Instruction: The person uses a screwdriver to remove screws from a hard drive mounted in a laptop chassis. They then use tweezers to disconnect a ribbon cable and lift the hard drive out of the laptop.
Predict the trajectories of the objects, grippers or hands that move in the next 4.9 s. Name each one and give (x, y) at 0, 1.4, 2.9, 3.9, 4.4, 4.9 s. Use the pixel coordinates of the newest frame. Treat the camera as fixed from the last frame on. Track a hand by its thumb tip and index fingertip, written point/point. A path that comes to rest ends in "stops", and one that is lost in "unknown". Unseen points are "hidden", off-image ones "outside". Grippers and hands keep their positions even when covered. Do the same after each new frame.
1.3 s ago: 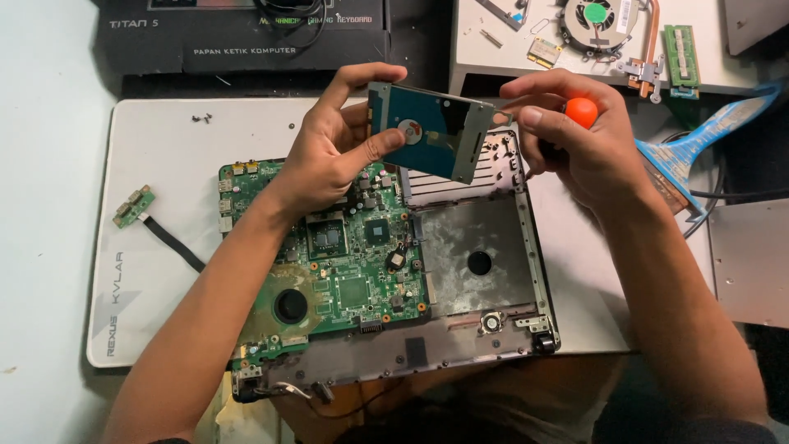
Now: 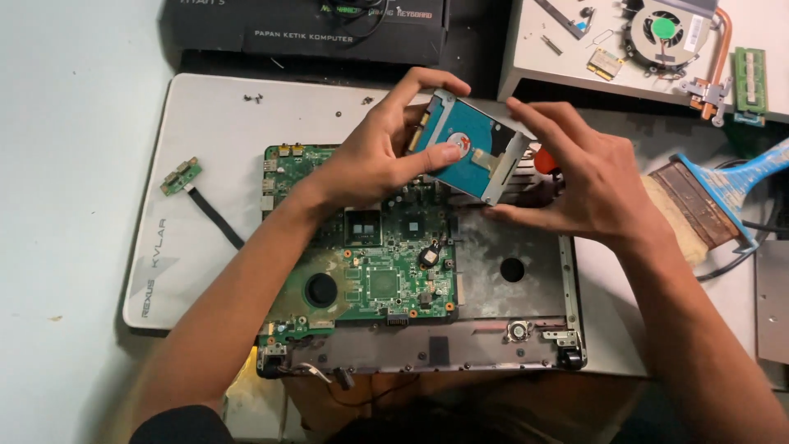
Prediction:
blue hard drive in metal caddy: (469, 148) (486, 161) (502, 174) (761, 61) (514, 160) (503, 140)
orange-handled screwdriver: (546, 162) (554, 163) (568, 157) (724, 124) (605, 161) (564, 160)
left hand: (457, 152)/(460, 96) (460, 183)/(479, 101) (453, 207)/(457, 141) (399, 144)/(377, 152) (396, 126)/(374, 148) (404, 126)/(372, 149)
right hand: (492, 212)/(514, 101) (499, 207)/(521, 121) (534, 217)/(521, 140) outside/(691, 39) (538, 210)/(538, 123) (511, 178)/(528, 117)

